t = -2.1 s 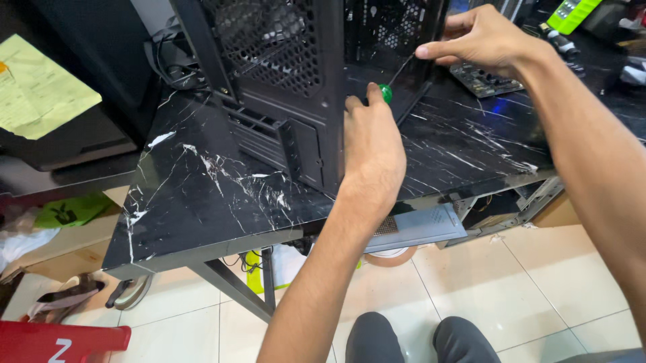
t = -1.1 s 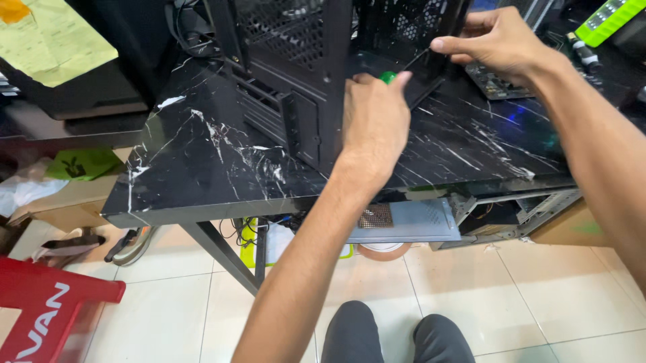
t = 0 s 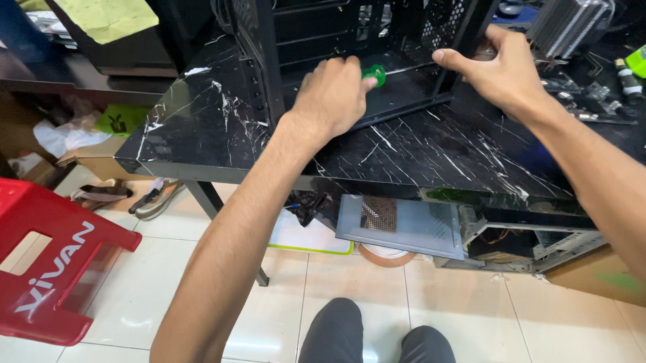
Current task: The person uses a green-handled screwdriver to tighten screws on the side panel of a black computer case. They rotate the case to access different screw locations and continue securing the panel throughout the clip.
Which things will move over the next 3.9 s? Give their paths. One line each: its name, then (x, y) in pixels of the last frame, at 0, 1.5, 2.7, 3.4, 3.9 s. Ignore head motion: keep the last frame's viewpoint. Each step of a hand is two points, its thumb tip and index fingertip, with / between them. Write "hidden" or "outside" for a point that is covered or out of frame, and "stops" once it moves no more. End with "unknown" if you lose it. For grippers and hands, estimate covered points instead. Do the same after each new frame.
black computer case: (348, 55) (337, 83) (335, 63) (345, 49) (350, 33)
left hand: (373, 83)/(352, 87) (391, 102)/(367, 78) (380, 80)/(368, 94) (374, 89)/(356, 77) (391, 65)/(355, 81)
right hand: (439, 59)/(452, 53) (453, 71)/(464, 79) (455, 66)/(471, 70) (436, 72)/(443, 53) (440, 70)/(445, 49)

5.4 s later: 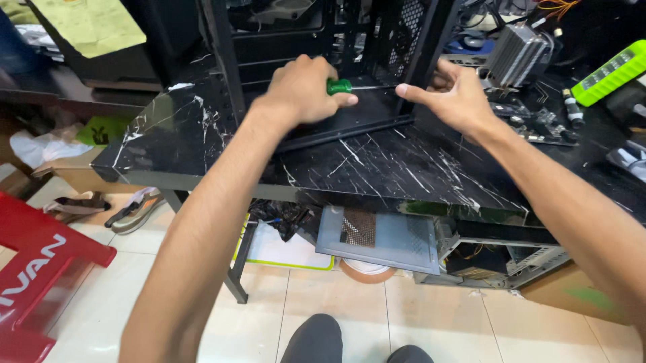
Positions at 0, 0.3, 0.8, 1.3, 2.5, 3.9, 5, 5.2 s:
green-handled screwdriver: (342, 88) (340, 96) (350, 88) (342, 97) (338, 98) (347, 87) (324, 47) (339, 87)
black computer case: (323, 55) (323, 58) (319, 62) (324, 65) (316, 64) (319, 69) (322, 57) (320, 60)
left hand: (359, 109)/(332, 102) (365, 93)/(334, 120) (353, 107)/(336, 88) (369, 89)/(339, 124) (355, 97)/(330, 122) (356, 109)/(329, 86) (337, 77)/(301, 51) (342, 111)/(318, 90)

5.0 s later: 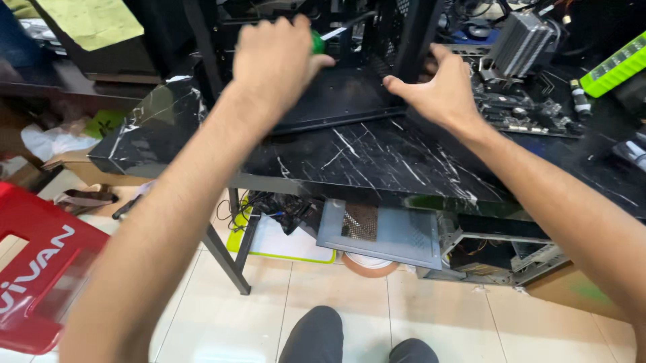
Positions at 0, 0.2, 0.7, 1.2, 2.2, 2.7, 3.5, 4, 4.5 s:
green-handled screwdriver: (318, 42) (333, 82) (357, 95) (363, 99) (366, 98) (368, 97) (365, 96) (355, 100) (356, 96)
black computer case: (315, 52) (314, 55) (310, 87) (298, 103) (297, 94) (297, 97) (293, 98) (301, 96) (305, 81)
left hand: (332, 72)/(295, 47) (337, 107)/(312, 86) (366, 110)/(344, 110) (362, 115)/(357, 130) (371, 108)/(352, 117) (370, 109)/(353, 118) (365, 102)/(350, 111) (367, 105)/(343, 106) (370, 107)/(347, 106)
right hand: (387, 87)/(407, 60) (390, 87)/(405, 63) (399, 87)/(405, 73) (408, 59)/(389, 64) (412, 72)/(395, 78) (414, 73)/(394, 77) (406, 72)/(390, 73) (409, 77)/(426, 81) (388, 92)/(398, 73)

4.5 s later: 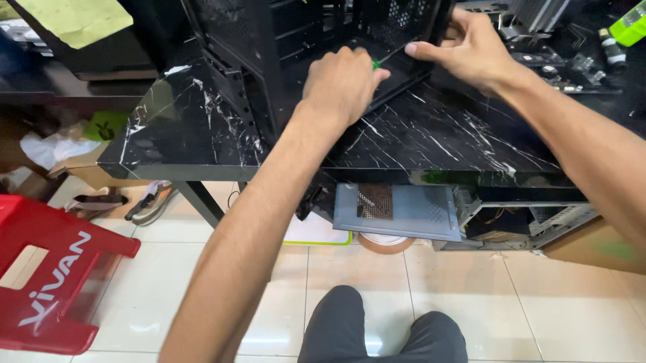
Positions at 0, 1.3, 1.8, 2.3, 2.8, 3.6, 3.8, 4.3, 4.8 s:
green-handled screwdriver: (376, 64) (380, 49) (370, 56) (378, 62) (384, 53) (374, 64) (383, 56) (375, 61) (381, 66)
black computer case: (318, 52) (321, 47) (322, 51) (319, 45) (323, 36) (320, 36) (320, 39) stops
left hand: (392, 75)/(366, 76) (380, 75)/(372, 62) (400, 77)/(353, 83) (394, 74)/(373, 78) (370, 71)/(366, 58) (391, 75)/(358, 84) (379, 72)/(362, 64) (397, 70)/(358, 94) (397, 78)/(375, 83)

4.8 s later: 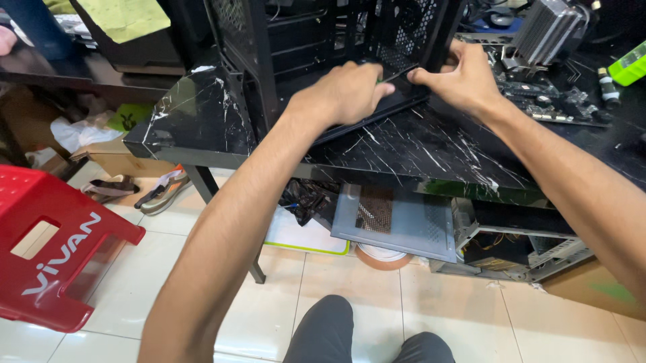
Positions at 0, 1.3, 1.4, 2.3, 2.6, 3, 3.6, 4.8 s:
green-handled screwdriver: (382, 81) (392, 74) (391, 76) (395, 74) (401, 73) (389, 72) (360, 75) (379, 80)
black computer case: (333, 55) (333, 49) (332, 49) (327, 47) (328, 55) (320, 52) (290, 69) (303, 65)
left hand: (394, 93)/(375, 96) (393, 86)/(377, 99) (391, 89)/(381, 84) (395, 85)/(380, 102) (391, 89)/(383, 86) (364, 91)/(369, 91) (345, 96)/(343, 86) (352, 114)/(361, 103)
right hand: (414, 81)/(422, 62) (414, 83)/(420, 65) (414, 83)/(420, 66) (414, 82)/(421, 66) (414, 83)/(419, 66) (411, 85)/(418, 65) (409, 102)/(422, 52) (401, 90)/(426, 56)

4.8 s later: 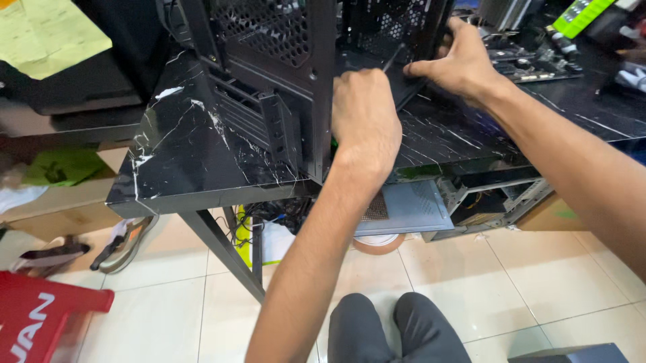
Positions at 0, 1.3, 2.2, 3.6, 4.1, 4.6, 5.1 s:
green-handled screwdriver: (386, 69) (392, 70) (395, 69) (389, 132) (361, 121) (396, 52) (395, 64)
black computer case: (318, 66) (316, 74) (321, 76) (371, 40) (339, 46) (337, 14) (334, 42)
left hand: (363, 110)/(370, 97) (377, 105)/(376, 90) (379, 103)/(377, 90) (370, 108)/(332, 123) (312, 130)/(260, 68) (374, 138)/(281, 45) (376, 158)/(244, 40)
right hand: (405, 76)/(424, 36) (404, 83)/(416, 46) (406, 82)/(421, 38) (408, 99)/(342, 95) (353, 132)/(326, 106) (377, 117)/(358, 100) (378, 120)/(357, 92)

